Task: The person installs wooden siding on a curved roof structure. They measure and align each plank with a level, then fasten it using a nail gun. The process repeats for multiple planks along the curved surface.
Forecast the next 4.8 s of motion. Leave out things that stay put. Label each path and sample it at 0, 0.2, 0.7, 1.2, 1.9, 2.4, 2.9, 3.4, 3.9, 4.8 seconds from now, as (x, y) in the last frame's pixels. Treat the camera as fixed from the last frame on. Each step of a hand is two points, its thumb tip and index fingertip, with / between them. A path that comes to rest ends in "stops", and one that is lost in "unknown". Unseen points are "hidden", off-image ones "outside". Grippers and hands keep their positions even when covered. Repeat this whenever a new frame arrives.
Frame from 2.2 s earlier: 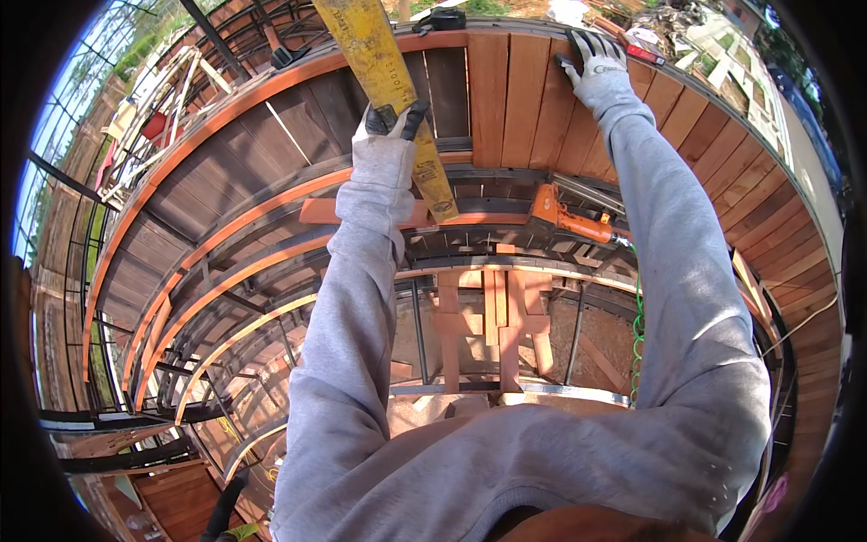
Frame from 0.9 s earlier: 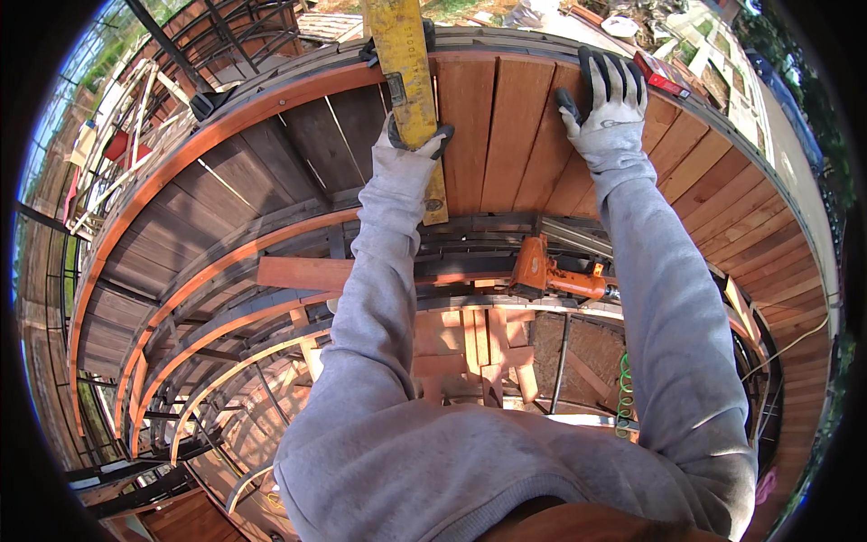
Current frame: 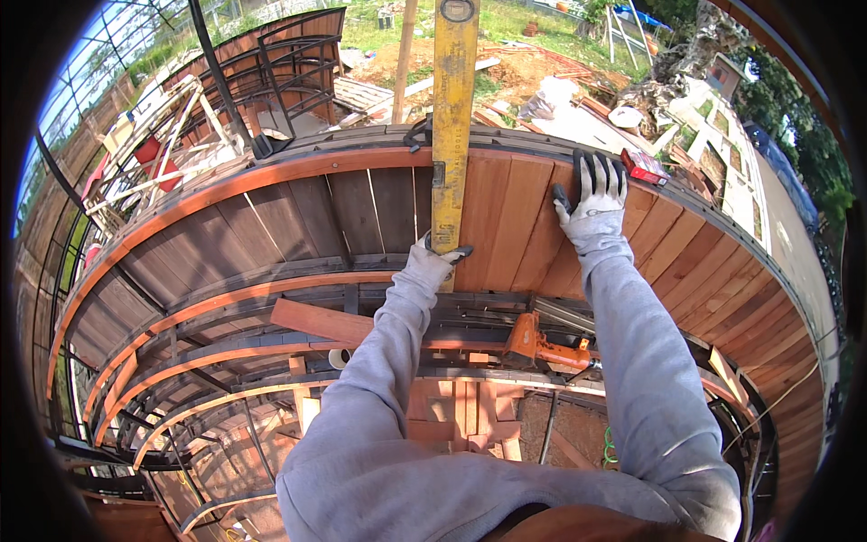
yellow spirit level: (451, 149) (446, 157) (449, 153) (447, 161) (434, 171) (433, 172) (434, 172) (435, 172) (444, 157) (432, 169)
left hand: (468, 250)/(453, 236) (466, 252)/(452, 238) (466, 251)/(455, 241) (465, 259)/(453, 246) (458, 258)/(449, 251) (458, 259)/(447, 252) (460, 259)/(448, 250) (459, 261)/(449, 255) (462, 259)/(452, 249) (458, 256)/(446, 248)

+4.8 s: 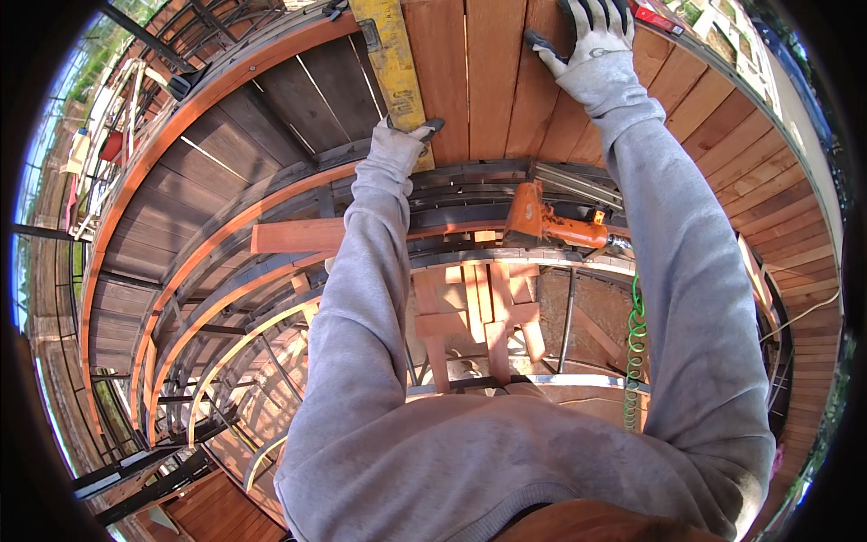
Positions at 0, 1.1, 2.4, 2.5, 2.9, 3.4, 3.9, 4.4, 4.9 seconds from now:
yellow spirit level: (385, 38) (401, 18) (403, 17) (402, 16) (402, 21) (411, 17) (406, 16) (409, 36) (405, 34)
orange nail gun: (549, 220) (550, 208) (491, 87) (488, 86) (481, 85) (486, 82) (468, 101) (478, 219) (477, 208)
right hand: (539, 46)/outside (554, 221)/(556, 186) (499, 108)/(493, 63) (495, 106)/(490, 63) (489, 105)/(486, 62) (487, 110)/(488, 67) (476, 132)/(472, 88) (504, 227)/(497, 197) (503, 211)/(496, 186)

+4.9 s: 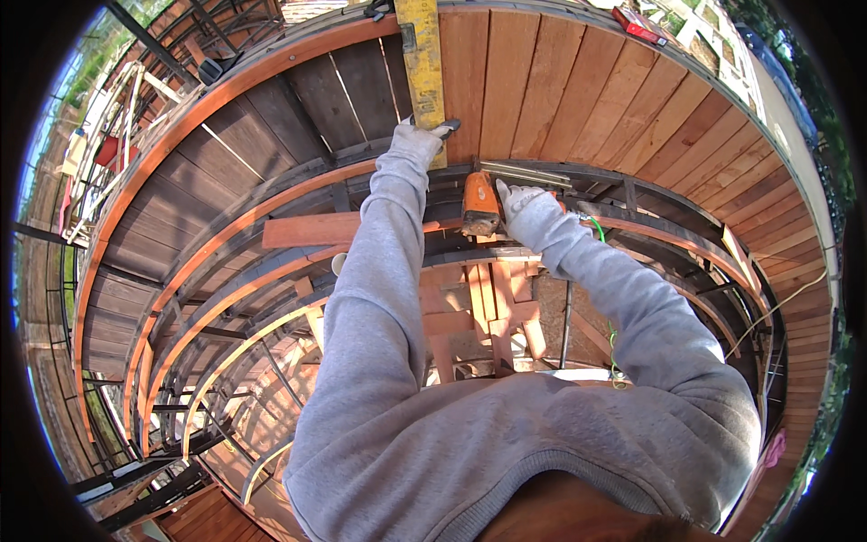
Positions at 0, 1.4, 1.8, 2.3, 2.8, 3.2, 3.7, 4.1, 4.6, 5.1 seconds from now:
yellow spirit level: (421, 43) (402, 29) (338, 92) (334, 278) (364, 314) (330, 308) (335, 309) (333, 323) (397, 289) (496, 316)
orange nail gun: (486, 203) (511, 205) (508, 202) (515, 200) (521, 190) (486, 109) (466, 77) (532, 209) (602, 204) (600, 202)
left hand: (451, 124)/(438, 118) (442, 123)/(420, 114) (421, 225)/(395, 208) (427, 393)/(406, 385) (442, 416)/(422, 409) (420, 404)/(399, 396) (419, 412)/(399, 405) (415, 423)/(394, 417) (442, 418)/(423, 409) (487, 436)/(466, 422)
right hand: (509, 207)/(503, 184) (526, 221)/(523, 187) (516, 224)/(519, 182) (546, 225)/(540, 180) (553, 209)/(543, 175) (533, 131)/(524, 91) (515, 104)/(506, 64) (574, 222)/(552, 186) (611, 231)/(609, 188) (616, 229)/(613, 179)

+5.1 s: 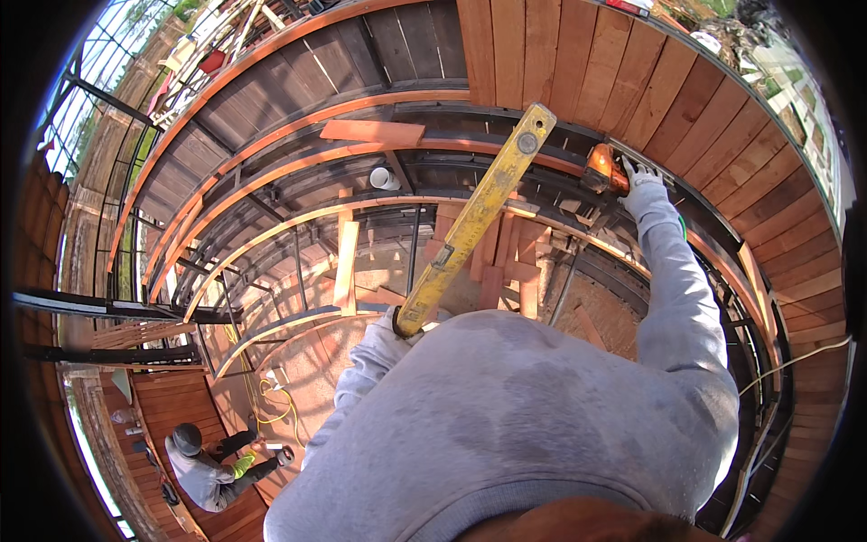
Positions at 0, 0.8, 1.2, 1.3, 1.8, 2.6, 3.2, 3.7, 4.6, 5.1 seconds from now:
yellow spirit level: (474, 221) (419, 290) (391, 285) (389, 275) (381, 267) (369, 257) (391, 246) (390, 254) stops
left hand: (427, 333)/(415, 311) (403, 363)/(401, 356) (400, 358)/(385, 347) (397, 349)/(383, 337) (397, 338)/(387, 328) (391, 322)/(376, 306) (403, 314)/(396, 303) (389, 326)/(390, 322) (438, 307)/(440, 302) (429, 323)/(430, 319)
right hand: (622, 204)/(627, 157) (580, 275)/(604, 235) (567, 361)/(588, 340) (571, 366)/(592, 346) (572, 399)/(593, 384) (560, 410)/(584, 399) (535, 415)/(558, 408) (508, 412)/(521, 413) (476, 465)/(471, 466) (469, 455)/(470, 460)

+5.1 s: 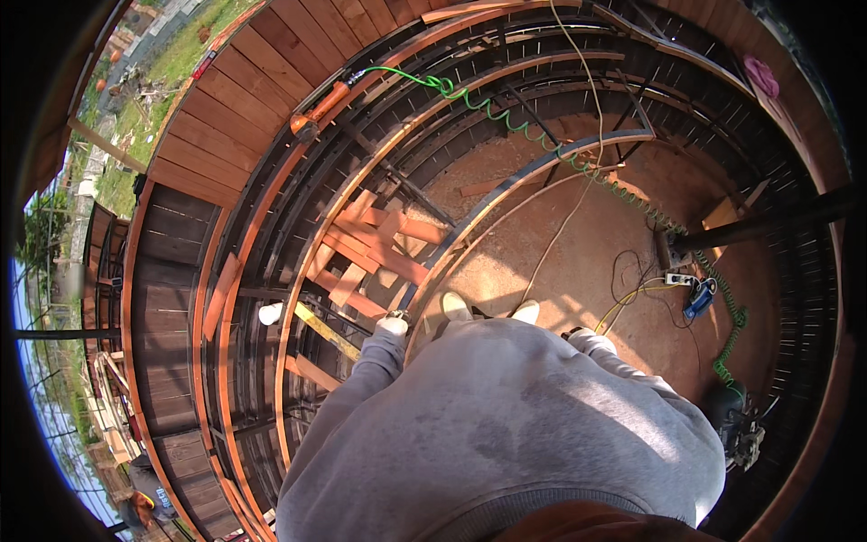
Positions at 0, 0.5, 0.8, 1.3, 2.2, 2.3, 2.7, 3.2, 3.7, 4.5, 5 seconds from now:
yellow spirit level: (329, 335) (329, 335) (329, 335) (329, 335) (329, 335) (329, 335) (332, 340) (334, 330) (351, 366) (262, 387) (246, 356)
reddish wooden plank: (219, 295) (219, 295) (219, 295) (221, 294) (333, 285) (345, 283) (378, 241) (410, 238) (227, 195) (184, 200) (173, 205)
left hand: (401, 328)/(399, 326) (408, 376)/(404, 378) (344, 318)/(344, 321) (236, 283)/(226, 264) (350, 287)/(334, 285) (363, 287)/(348, 280) (380, 337)/(375, 344) (377, 353)/(371, 362) (405, 395)/(396, 402) (321, 380)/(313, 391) (308, 364)/(297, 370)
right hand: (559, 334)/(569, 335) (549, 260)/(551, 263) (537, 276)/(543, 278) (524, 266)/(531, 262) (374, 281)/(366, 279) (387, 276)/(383, 277) (398, 226)/(402, 230) (432, 228)/(430, 223) (249, 185)/(254, 182) (190, 194)/(188, 175) (182, 190)/(157, 173)

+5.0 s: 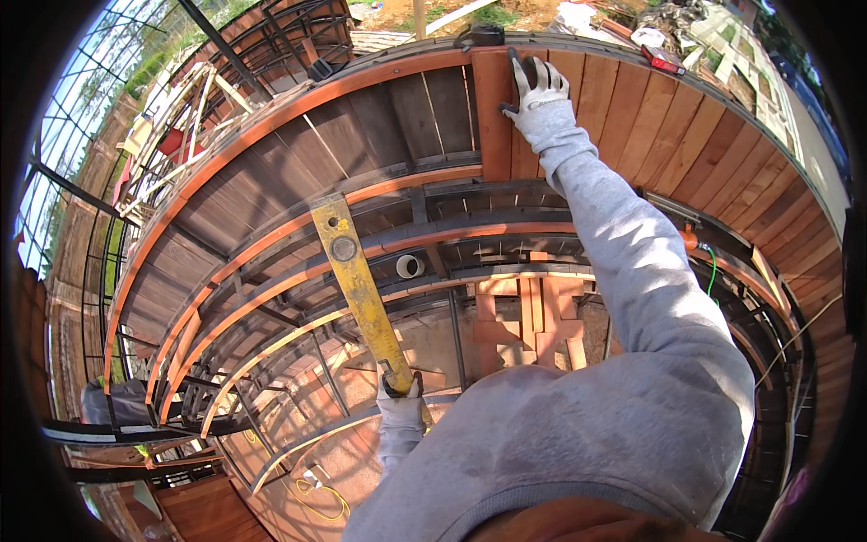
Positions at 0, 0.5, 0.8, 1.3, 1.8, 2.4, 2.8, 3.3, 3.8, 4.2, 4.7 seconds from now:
yellow spirit level: (366, 301) (416, 161) (461, 112) (463, 114) (446, 114) (446, 93) (452, 81) (455, 74) (459, 79) (462, 74) (463, 81)
left hand: (418, 377)/(400, 367) (455, 208)/(435, 183) (490, 144)/(476, 131) (493, 141)/(482, 125) (478, 139)/(460, 120) (472, 109)/(456, 98) (484, 124)/(468, 112) (484, 124)/(474, 113) (488, 150)/(477, 142) (488, 160)/(480, 151) (488, 166)/(478, 155)

